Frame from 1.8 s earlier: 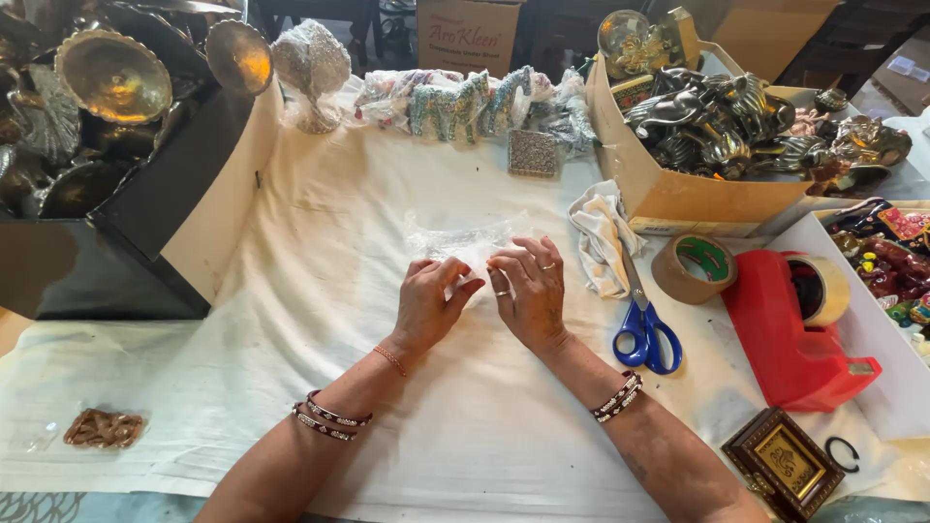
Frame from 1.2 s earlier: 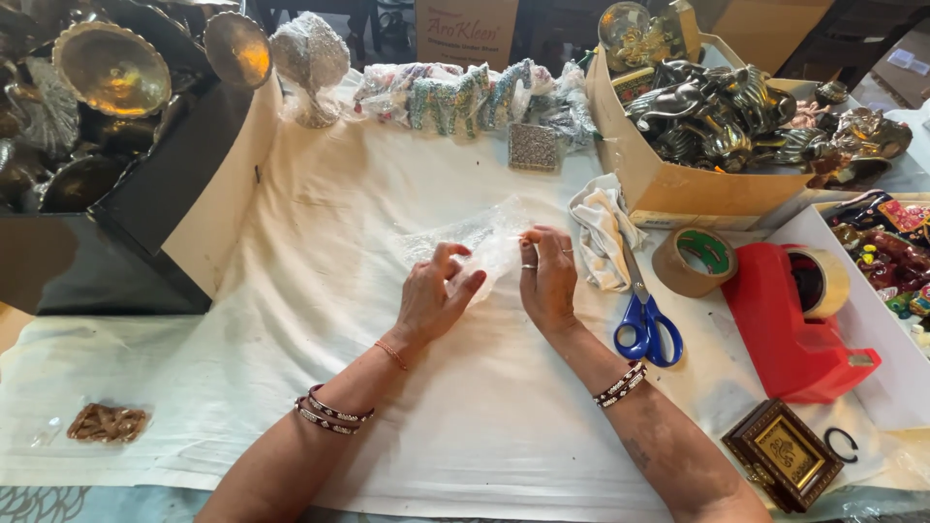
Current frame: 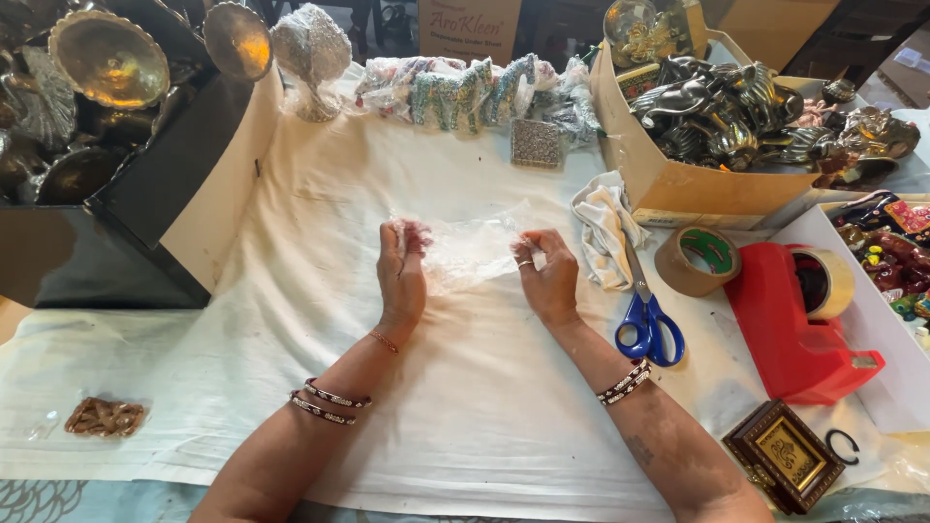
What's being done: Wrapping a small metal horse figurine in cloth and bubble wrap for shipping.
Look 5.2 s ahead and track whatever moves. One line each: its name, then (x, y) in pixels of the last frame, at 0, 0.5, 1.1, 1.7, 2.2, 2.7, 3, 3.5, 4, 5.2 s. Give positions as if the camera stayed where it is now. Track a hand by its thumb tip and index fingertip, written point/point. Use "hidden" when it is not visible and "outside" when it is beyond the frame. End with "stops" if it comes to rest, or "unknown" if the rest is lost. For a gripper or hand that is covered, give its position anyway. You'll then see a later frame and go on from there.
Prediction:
clear bubble wrap sheet: (469, 250) (480, 258) (479, 253) (477, 250) (477, 250) (474, 259) (473, 259) (476, 258) (451, 236) (519, 259)
left hand: (415, 233)/(417, 230) (437, 240)/(447, 244) (479, 269)/(470, 256) (475, 279)/(476, 261) (466, 267)/(473, 260) (457, 248)/(458, 265) (465, 269)/(462, 256) (460, 262)/(466, 258) (368, 227)/(382, 222) (503, 312)/(487, 315)
right hand: (516, 245)/(524, 240) (523, 239)/(526, 239) (502, 269)/(499, 237) (519, 268)/(500, 250) (520, 252)/(510, 245) (501, 261)/(497, 236) (502, 264)/(498, 252) (519, 249)/(513, 238) (478, 278)/(487, 279) (536, 261)/(536, 227)

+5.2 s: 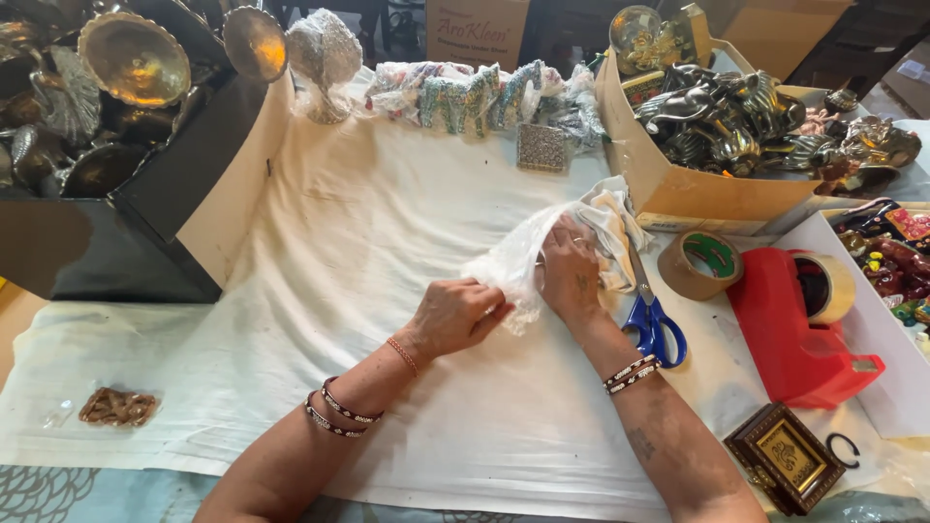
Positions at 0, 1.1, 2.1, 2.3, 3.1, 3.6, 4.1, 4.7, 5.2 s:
clear bubble wrap sheet: (526, 259) (488, 237) (495, 246) (497, 253) (485, 246) (485, 246) (485, 253) (505, 253) (507, 252)
left hand: (511, 309)/(494, 312) (474, 274)/(458, 288) (407, 246)/(401, 234) (450, 253)/(452, 235) (373, 238)/(373, 237) (459, 282)/(449, 244) (453, 271)/(436, 276) (454, 251)/(431, 269) (422, 237)/(413, 222)
right hand: (543, 261)/(543, 228) (497, 297)/(487, 258) (488, 296)/(486, 255) (486, 312)/(474, 278) (489, 298)/(482, 263) (490, 299)/(483, 264) (505, 272)/(504, 244) (481, 308)/(473, 268) (480, 303)/(479, 265)

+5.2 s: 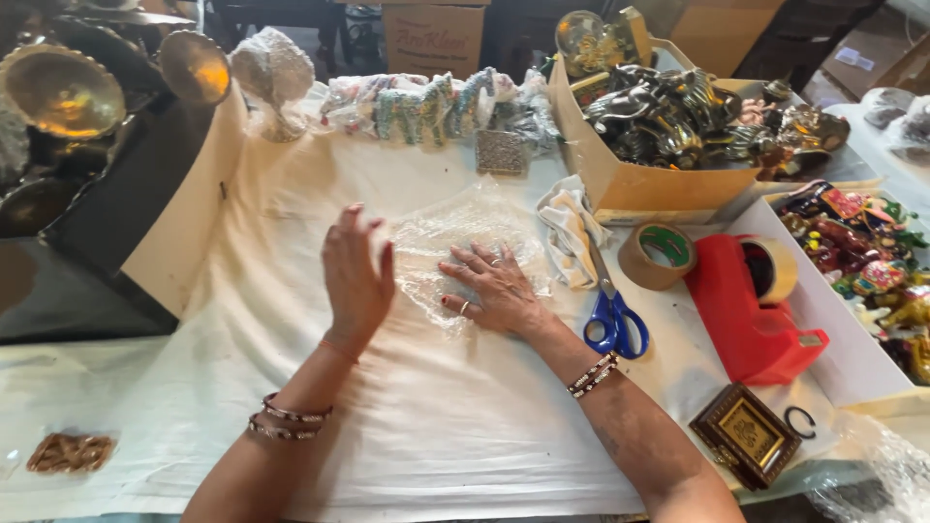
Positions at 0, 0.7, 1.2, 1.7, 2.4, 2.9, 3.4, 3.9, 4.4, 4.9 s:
clear bubble wrap sheet: (465, 250) (465, 249) (432, 250) stops
small metal horse figurine: (628, 108) (628, 108) (628, 108) (628, 108) (618, 113) (615, 60) (449, 260) (443, 256) (447, 259) (452, 263)
white wiping cloth: (568, 231) (568, 231) (568, 231) (568, 231) (568, 231) (568, 231) (568, 231) (566, 219) (454, 289) (494, 295)
blue-handled scissors: (609, 301) (609, 301) (609, 301) (609, 301) (609, 301) (609, 301) (609, 301) (609, 301) (553, 344) (643, 310)
left hand: (380, 240)/(369, 227) (459, 314)/(441, 259) (462, 316)/(444, 261) (465, 315)/(445, 261) (467, 311)/(448, 261) (467, 310)/(450, 261) (456, 286)/(434, 234) (451, 283)/(425, 266) (450, 301)/(436, 264) (442, 295)/(438, 261)
right hand: (444, 303)/(441, 265) (476, 271)/(482, 240) (535, 221)/(538, 214) (619, 141)/(625, 107) (635, 113)/(633, 109) (676, 39)/(670, 39) (484, 229)/(480, 225) (570, 239)/(571, 228) (457, 277)/(450, 253) (538, 240)/(526, 214)

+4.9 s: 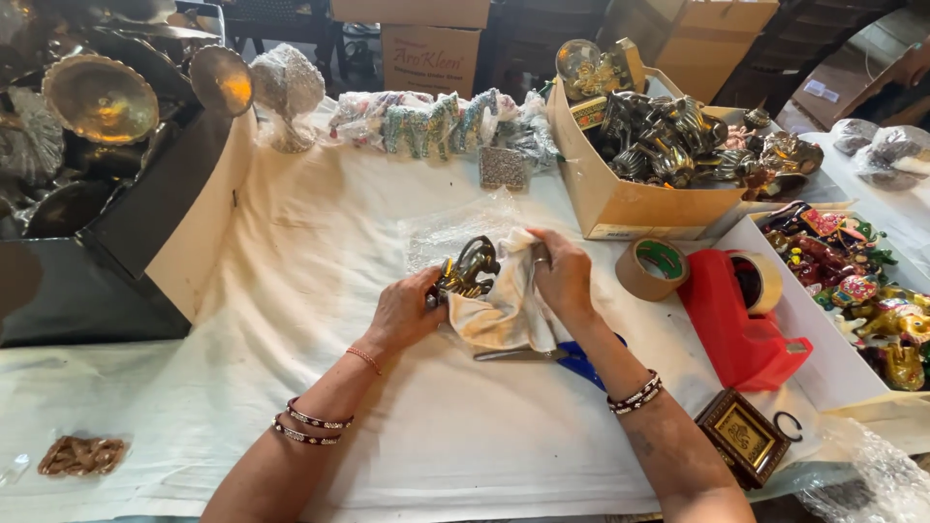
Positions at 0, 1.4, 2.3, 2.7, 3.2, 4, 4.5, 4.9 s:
small metal horse figurine: (465, 272) (456, 274) (463, 295) (475, 278) (473, 274) (473, 264) (484, 277) (484, 274)
white wiping cloth: (501, 302) (498, 301) (457, 265) (473, 256) (500, 235) (453, 257) (498, 246) (494, 282)
left hand: (448, 303)/(444, 270) (453, 301)/(443, 269) (460, 315)/(458, 285) (467, 310)/(458, 273) (464, 294)/(454, 266) (457, 293)/(448, 280) (474, 306)/(463, 273) (472, 307)/(462, 272)
right hand: (541, 250)/(530, 226) (573, 336)/(588, 279) (472, 279)/(478, 270) (484, 287)/(497, 252) (515, 268)/(510, 237) (495, 297)/(472, 277) (508, 259)/(511, 231) (499, 268)/(503, 240)

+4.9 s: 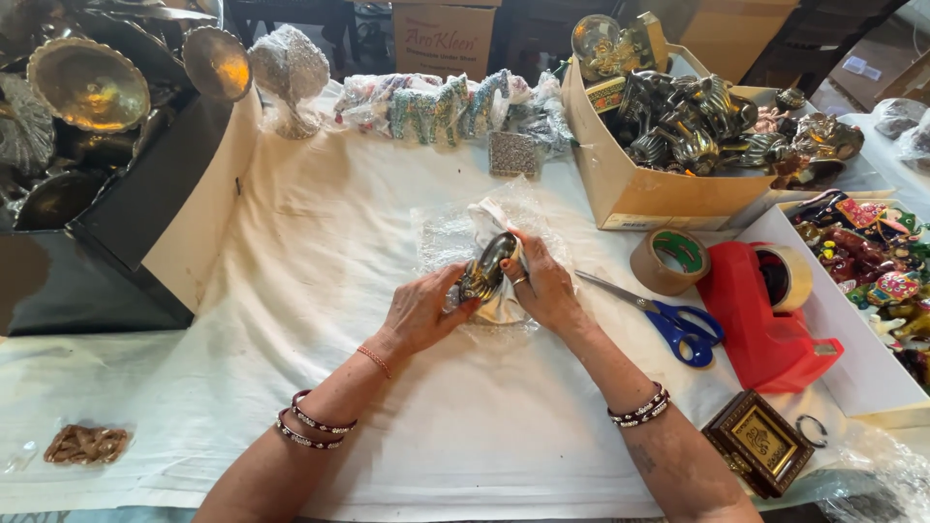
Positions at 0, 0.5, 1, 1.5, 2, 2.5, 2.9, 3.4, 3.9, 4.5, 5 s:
small metal horse figurine: (488, 269) (466, 290) (456, 285) (456, 293) (460, 293) (461, 295) (449, 298) (452, 296) (467, 288) (444, 278) (453, 279)
white wiping cloth: (501, 276) (476, 240) (511, 246) (453, 242) (484, 241) (462, 241) (452, 257) (479, 261) (499, 251) (470, 268) (491, 272)
left hand: (477, 303)/(467, 266) (481, 312)/(470, 288) (444, 292)/(444, 248) (466, 306)/(446, 261) (460, 300)/(452, 265) (462, 307)/(446, 228) (461, 306)/(431, 221) (451, 306)/(450, 263) (458, 305)/(456, 259) (463, 293)/(446, 256) (467, 297)/(454, 257)
right hand: (506, 262)/(511, 233) (497, 283)/(493, 249) (534, 250)/(536, 230) (477, 286)/(469, 259) (491, 284)/(491, 264) (484, 280)/(476, 252) (466, 299)/(455, 276) (482, 297)/(482, 286) (501, 271)/(507, 262) (494, 298)/(480, 271) (483, 294)/(500, 277)

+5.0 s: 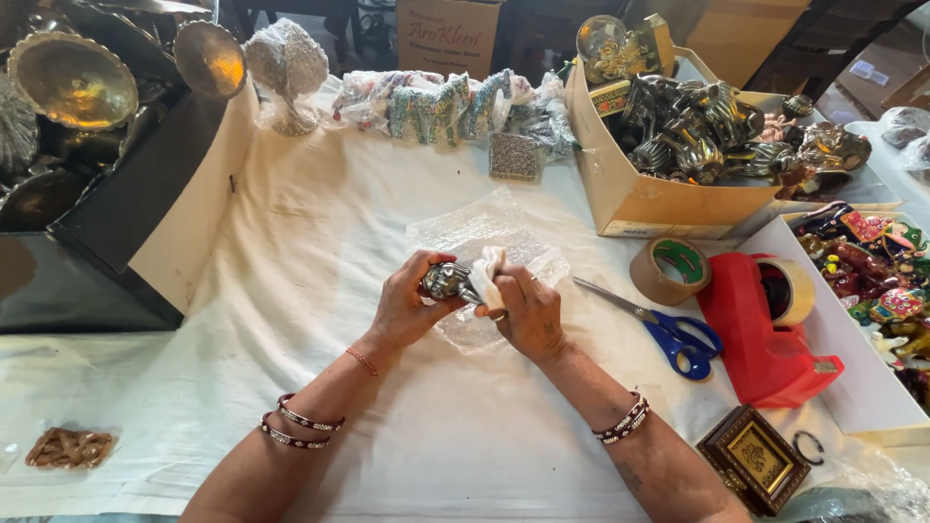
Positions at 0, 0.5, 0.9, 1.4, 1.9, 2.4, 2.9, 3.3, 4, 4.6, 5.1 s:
small metal horse figurine: (450, 283) (441, 263) (445, 263) (441, 273) (485, 258) (475, 268) (469, 275) (478, 273) (452, 289) (476, 278) (477, 278)
white wiping cloth: (490, 278) (512, 243) (496, 263) (507, 250) (528, 256) (524, 274) (519, 237) (515, 255) (467, 240) (518, 238) (509, 237)
left hand: (464, 301)/(452, 261) (446, 272)/(431, 245) (448, 274)/(428, 237) (459, 284)/(441, 248) (462, 292)/(454, 243) (462, 294)/(450, 256) (460, 297)/(451, 267) (459, 299)/(453, 262) (465, 308)/(453, 278) (472, 308)/(451, 292) (472, 311)/(449, 296)
right hand: (480, 300)/(498, 283) (520, 273)/(528, 241) (494, 278)/(505, 256) (491, 292)/(486, 263) (519, 255)/(517, 248) (519, 279)/(519, 249) (509, 277)/(515, 249) (512, 272)/(517, 265) (479, 299)/(468, 254) (530, 265)/(528, 235) (524, 272)/(501, 239)

